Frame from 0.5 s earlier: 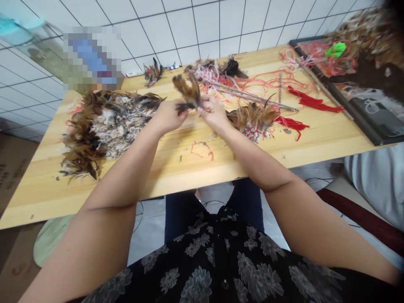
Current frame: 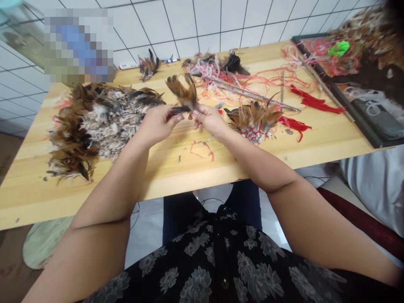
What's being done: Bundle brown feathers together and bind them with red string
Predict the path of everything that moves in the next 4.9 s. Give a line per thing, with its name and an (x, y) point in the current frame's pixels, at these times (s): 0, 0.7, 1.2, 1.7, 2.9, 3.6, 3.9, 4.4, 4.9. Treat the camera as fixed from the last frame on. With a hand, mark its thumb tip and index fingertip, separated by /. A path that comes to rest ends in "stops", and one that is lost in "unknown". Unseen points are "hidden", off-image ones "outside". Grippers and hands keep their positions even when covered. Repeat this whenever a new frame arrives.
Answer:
small brown feather bundle: (186, 95) (193, 115) (181, 135) (190, 90) (182, 92) (180, 96) (180, 96) (179, 97) (183, 92)
left hand: (178, 119)/(179, 119) (183, 123)/(185, 128) (181, 117)/(178, 123) (183, 118)/(183, 123) unknown
right hand: (188, 111)/(191, 117) (203, 116)/(198, 118) (195, 126)/(195, 134) (189, 116)/(195, 118) (181, 121)/(191, 123) (180, 122)/(189, 122) (180, 121)/(188, 122) (182, 124)/(188, 124) (180, 121)/(191, 123)

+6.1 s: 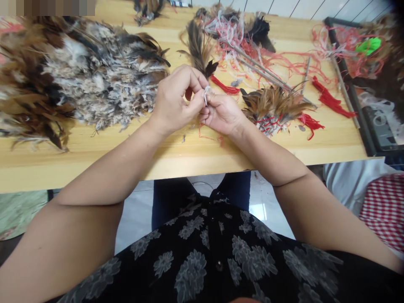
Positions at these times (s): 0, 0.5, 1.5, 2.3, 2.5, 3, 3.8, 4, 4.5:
left hand: (211, 89)/(194, 95) (208, 93)/(201, 86) (202, 85)/(194, 79) (201, 92)/(196, 85) (202, 95)/(196, 87) (198, 98)/(194, 83) (203, 86)/(196, 84) (206, 86)/(199, 86) (207, 85)/(197, 87)
right hand: (194, 96)/(203, 95) (195, 100)/(202, 99) (196, 94)/(199, 97) (197, 89)/(205, 99) (196, 85)/(205, 98) (197, 85)/(203, 99) (195, 81)/(203, 99) (194, 84)/(203, 97) (196, 87)/(205, 96)

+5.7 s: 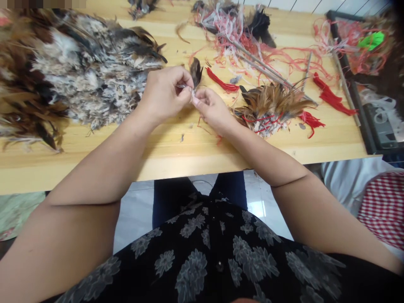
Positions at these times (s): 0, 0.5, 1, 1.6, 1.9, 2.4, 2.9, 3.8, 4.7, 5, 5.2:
small brown feather bundle: (196, 76) (198, 95) (198, 99) (198, 98) (198, 97) (197, 94) (196, 98) (197, 104) (199, 103) stops
left hand: (195, 93)/(189, 89) (191, 103)/(194, 98) (199, 101)/(193, 94) (201, 96)/(192, 96) (204, 91)/(190, 94) (202, 86)/(186, 88) (204, 93)/(188, 91) (201, 106)/(197, 106) (200, 101)/(197, 99) (202, 98)/(196, 97) (202, 97)/(196, 96)
right hand: (188, 93)/(194, 98) (193, 105)/(192, 105) (194, 97)/(197, 99) (196, 96)/(196, 97) (196, 96)/(196, 97) (193, 99)/(197, 98) (185, 94)/(196, 97) (196, 99)/(191, 99) (200, 98)/(196, 100) (199, 95)/(196, 98) (196, 92)/(197, 101)

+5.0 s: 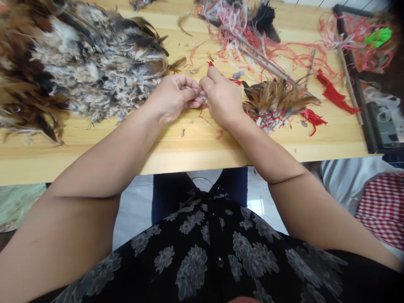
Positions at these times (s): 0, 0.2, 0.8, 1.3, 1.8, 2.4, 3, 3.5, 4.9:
small brown feather bundle: (202, 98) (202, 99) (199, 87) (201, 85) (205, 88) (203, 85) (202, 84) (205, 89) (218, 90)
left hand: (204, 93)/(198, 91) (204, 92)/(198, 91) (198, 89)/(188, 83) (208, 74)/(190, 72) (212, 81)/(196, 80) (209, 77)/(195, 73) (202, 78)/(192, 76) (207, 85)/(194, 85) (210, 94)/(197, 85)
right hand: (201, 89)/(197, 93) (198, 86)/(198, 96) (201, 88)/(198, 89) (191, 91)/(194, 86) (204, 81)/(199, 86) (197, 71)/(199, 82) (194, 80)/(194, 83) (199, 78)/(196, 80) (210, 74)/(210, 83)

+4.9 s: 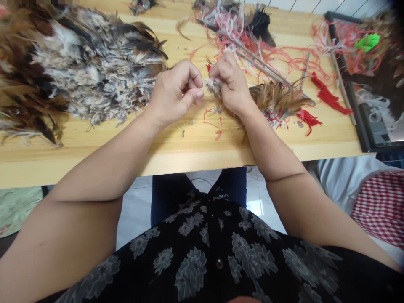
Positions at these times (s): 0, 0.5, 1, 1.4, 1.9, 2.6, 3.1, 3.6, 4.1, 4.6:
small brown feather bundle: (217, 93) (218, 94) (210, 100) (207, 82) (208, 92) (215, 95) (210, 94) (205, 48) (204, 68) (184, 49)
left hand: (209, 96)/(196, 87) (207, 98)/(195, 85) (209, 88)/(196, 88) (206, 88)/(191, 80) (206, 90)/(191, 86) (204, 84)/(188, 86) (212, 81)/(199, 86) (204, 74)/(186, 70) (208, 85)/(190, 85) (201, 70)/(185, 71)
right hand: (209, 77)/(209, 85) (204, 77)/(211, 85) (199, 86)/(203, 89) (204, 81)/(205, 81) (197, 83)/(203, 86) (209, 86)/(214, 84) (198, 80)/(204, 89) (207, 65)/(207, 76) (191, 89)/(204, 92) (188, 81)/(196, 78)

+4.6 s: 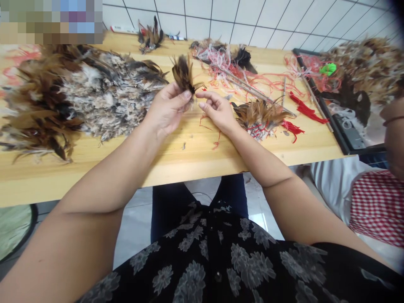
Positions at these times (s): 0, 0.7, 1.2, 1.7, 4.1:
small brown feather bundle: (184, 78) (181, 88) (197, 54) (270, 104) hidden
left hand: (199, 94)/(185, 94) (201, 109)/(188, 94) (192, 97)/(184, 91) (186, 107)/(189, 101) (246, 111)/(246, 98)
right hand: (188, 101)/(193, 99) (186, 106)/(189, 110) (202, 84)/(199, 81) (269, 121)/(267, 127) (269, 131)/(275, 124)

